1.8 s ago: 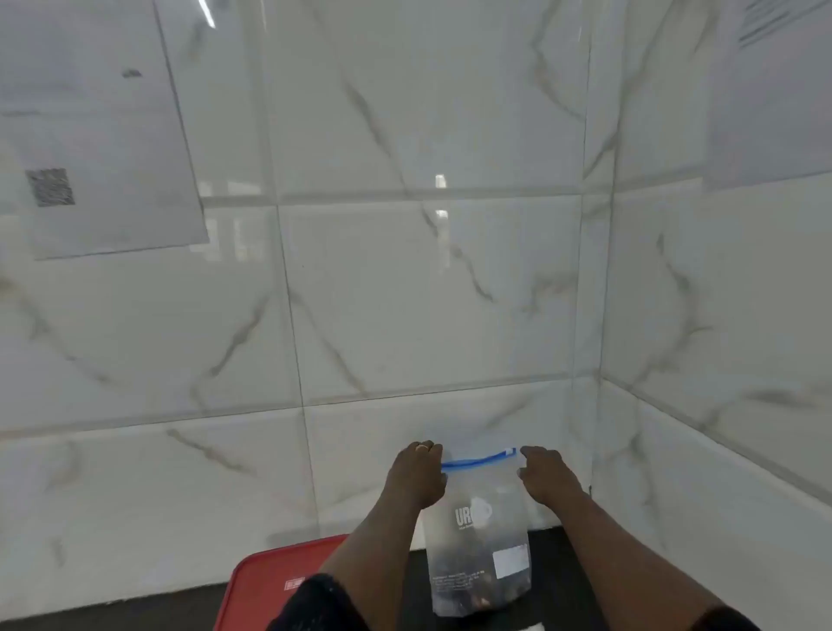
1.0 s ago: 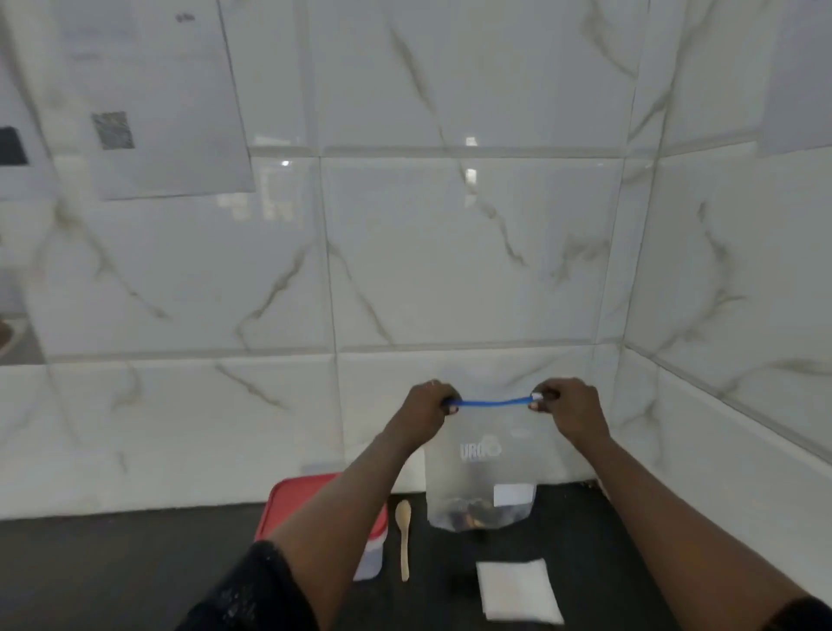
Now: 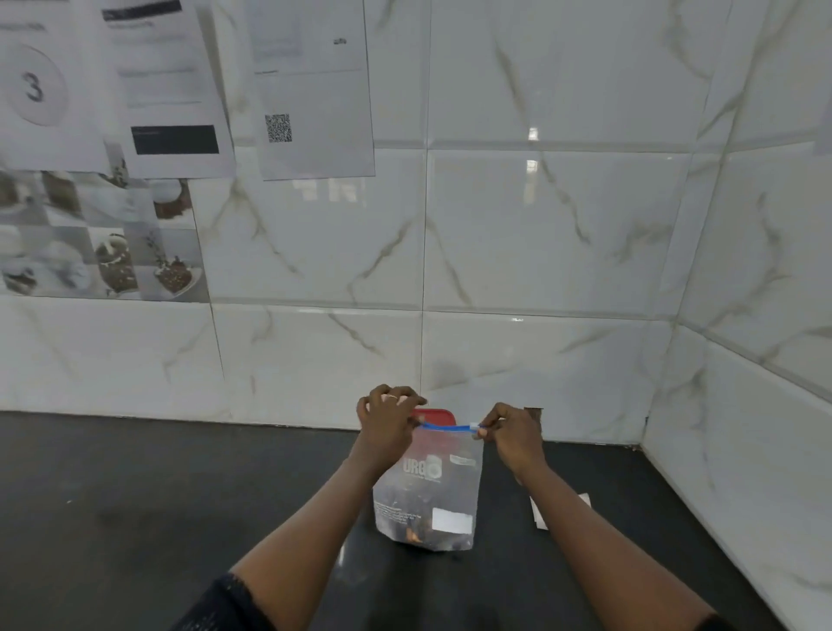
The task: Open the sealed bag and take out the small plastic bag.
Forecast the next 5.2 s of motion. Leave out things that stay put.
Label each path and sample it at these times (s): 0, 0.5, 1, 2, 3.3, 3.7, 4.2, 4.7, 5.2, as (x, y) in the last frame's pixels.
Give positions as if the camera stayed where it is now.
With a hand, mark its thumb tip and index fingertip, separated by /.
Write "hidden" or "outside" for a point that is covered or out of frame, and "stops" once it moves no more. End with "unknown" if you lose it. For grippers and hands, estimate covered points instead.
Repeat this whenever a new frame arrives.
clear zip bag with blue seal: (430, 487) (439, 491) (435, 466) (418, 456) stops
small clear plastic bag: hidden hidden hidden hidden (569, 483) (552, 484) (549, 490) (550, 509) (539, 481)
left hand: (418, 409)/(424, 397) (450, 414)/(464, 416) (375, 404)/(386, 405) (505, 450)/(513, 443) (572, 471)/(562, 488) (554, 454)/(560, 468) (543, 459)/(547, 475) (547, 472)/(525, 481) (557, 519)/(549, 461)
right hand: (481, 434)/(484, 432) (478, 426)/(470, 428) (503, 419)/(489, 417) (548, 444)/(552, 441) (581, 492)/(581, 490) (559, 467)/(565, 462) (564, 467)/(559, 460) (563, 471)/(544, 475) (540, 486)/(532, 471)

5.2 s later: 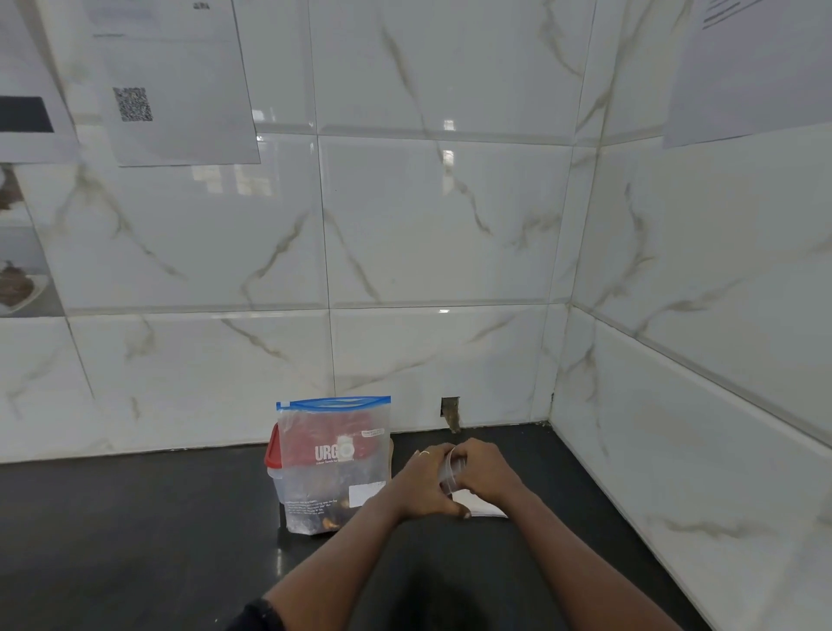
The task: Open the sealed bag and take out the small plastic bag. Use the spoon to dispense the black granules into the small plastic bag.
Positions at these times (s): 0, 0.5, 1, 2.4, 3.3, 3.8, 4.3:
clear zip bag with blue seal: (334, 464) (334, 464) (334, 464) (334, 472) (397, 440) (429, 476) (434, 471)
small clear plastic bag: (451, 472) (438, 455) (430, 418) (337, 398) (389, 358) (442, 424) (442, 427)
wooden spoon: (391, 453) (391, 453) hidden (396, 362) (466, 375) (513, 433) (497, 404)
left hand: (468, 509)/(461, 451) (463, 471)/(445, 441) (455, 423)/(430, 389) (337, 419)/(334, 389) (394, 378)/(385, 359) (435, 446)/(431, 415) (439, 447)/(431, 428)
right hand: (452, 477)/(446, 463) (451, 448)/(431, 438) (412, 458)/(410, 461) (345, 398)/(388, 365) (433, 410)/(452, 377) (463, 492)/(499, 440) (517, 393)/(509, 407)

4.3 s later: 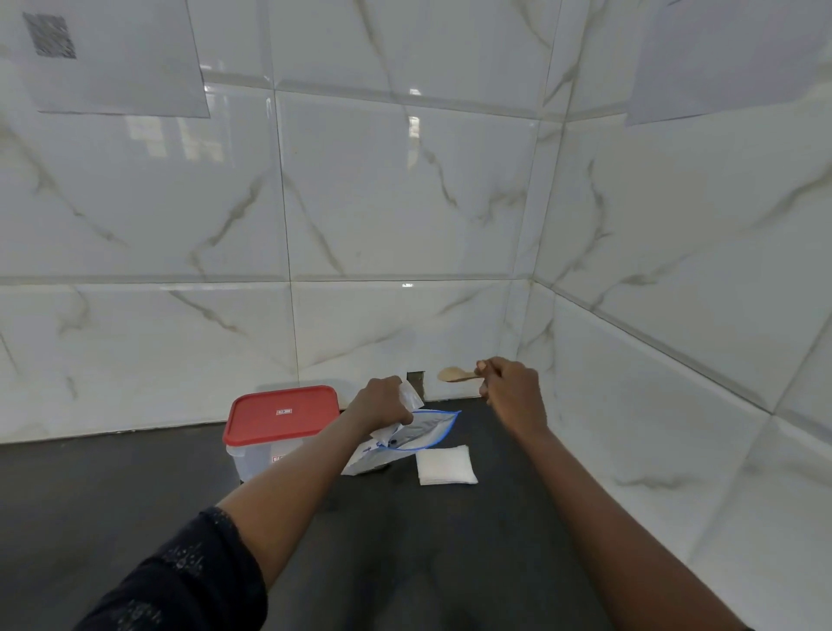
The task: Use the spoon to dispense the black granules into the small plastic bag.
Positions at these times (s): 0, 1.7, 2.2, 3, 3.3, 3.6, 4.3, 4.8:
clear zip bag with blue seal: (400, 442) (378, 466) (377, 464) (375, 460) (371, 457) stops
small clear plastic bag: (408, 399) (403, 414) (406, 412) (402, 413) (399, 409) (394, 410) (392, 406) (388, 402)
left hand: (406, 419)/(398, 400) (404, 434)/(404, 405) (407, 433)/(405, 405) (402, 431)/(404, 401) (398, 427)/(401, 397) (394, 428)/(398, 399) (391, 426)/(395, 394) (383, 419)/(388, 381)
right hand: (482, 363)/(474, 378) (407, 448)/(407, 448) (401, 443)/(401, 450) (391, 438)/(390, 451) (389, 435)/(395, 445) (391, 439)/(390, 444) (390, 431)/(394, 426) (400, 431)/(401, 430)

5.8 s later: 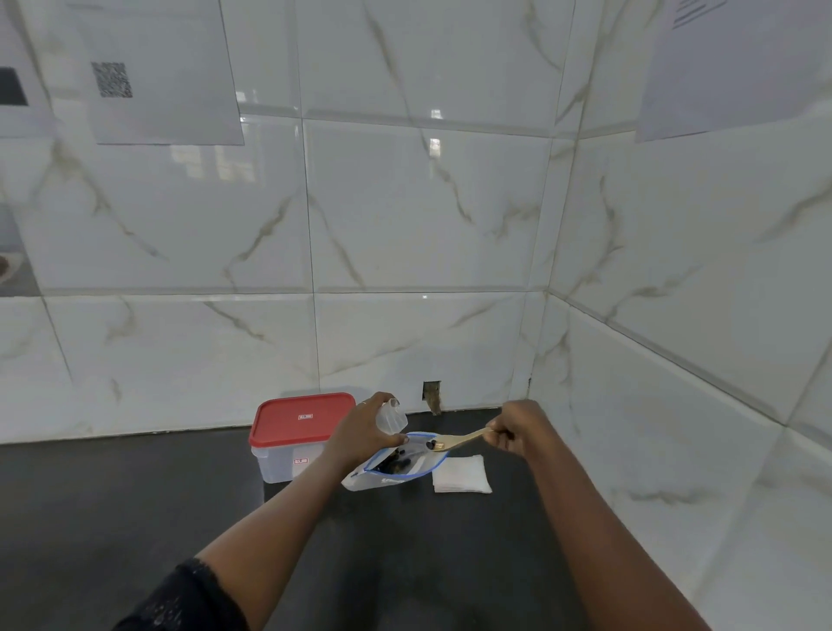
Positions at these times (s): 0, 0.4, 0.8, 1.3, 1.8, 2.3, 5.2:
clear zip bag with blue seal: (397, 463) (399, 466) (394, 468) (404, 487) (404, 487) (393, 469) (385, 466)
wooden spoon: (459, 440) (420, 413) (406, 410) (416, 392) (446, 484) (422, 464) hidden
left hand: (408, 436)/(396, 402) (407, 444)/(397, 406) (409, 444)/(395, 402) (411, 425)/(395, 393) (419, 440)/(404, 403) (394, 448)/(390, 421) (395, 444)/(393, 415)
right hand: (503, 430)/(491, 430) (455, 405)/(443, 406) (425, 403)/(405, 402) (451, 386)/(433, 383) (473, 450)/(457, 455) (451, 452)/(431, 443) (410, 453)/(404, 451)

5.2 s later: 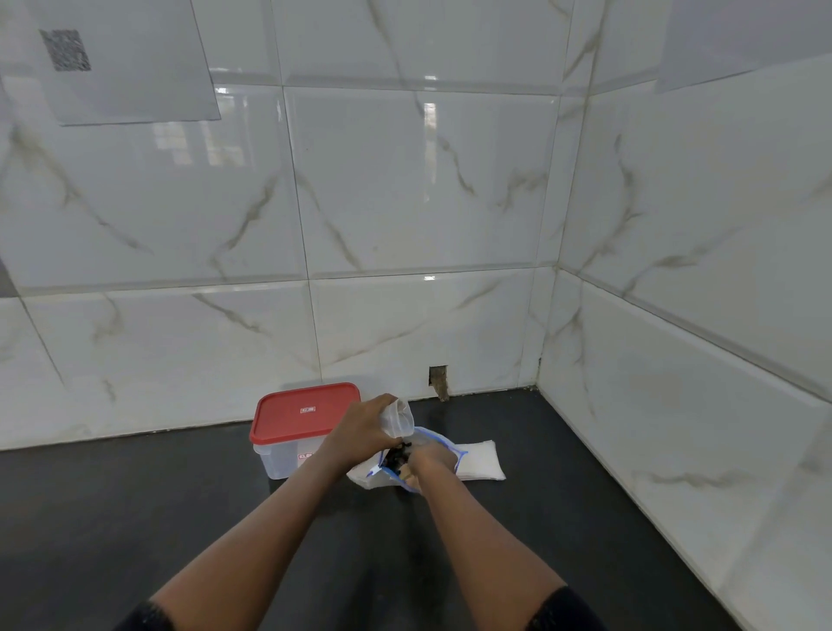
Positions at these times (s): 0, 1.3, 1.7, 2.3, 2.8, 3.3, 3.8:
clear zip bag with blue seal: (393, 463) (390, 458) (394, 452) (394, 458) (395, 448) (410, 456) (409, 454)
small clear plastic bag: (398, 418) (397, 416) (398, 413) (403, 412) (385, 397) (391, 413) (390, 411)
wooden spoon: hidden hidden hidden hidden (424, 441) (451, 402) (411, 393)
left hand: (403, 437)/(399, 406) (404, 436)/(403, 402) (406, 432)/(402, 398) (411, 430)/(403, 403) (403, 416)/(391, 381) (407, 437)/(397, 401) (411, 432)/(398, 396)

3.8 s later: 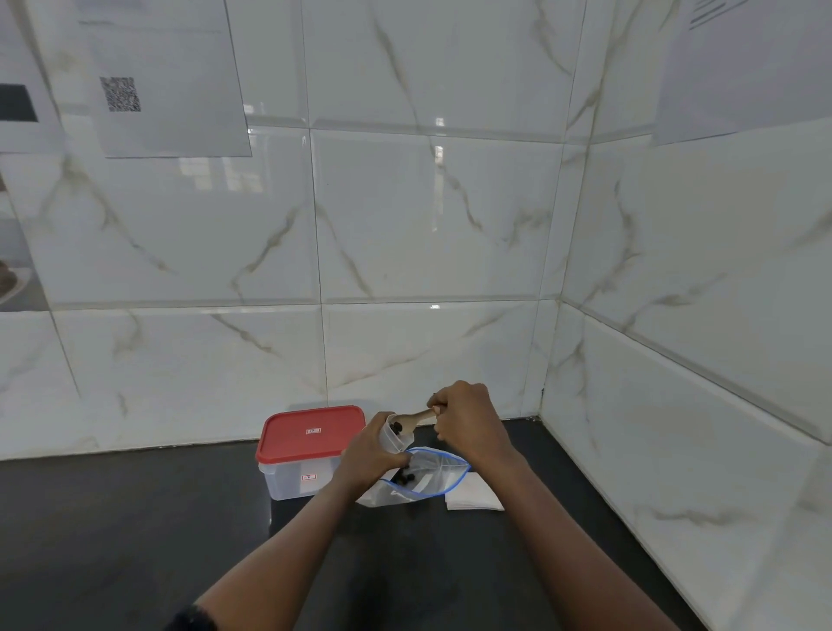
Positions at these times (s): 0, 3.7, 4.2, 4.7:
clear zip bag with blue seal: (413, 477) (392, 488) (395, 491) (400, 490)
right hand: (445, 405)/(429, 400) (400, 466)/(409, 467) unknown

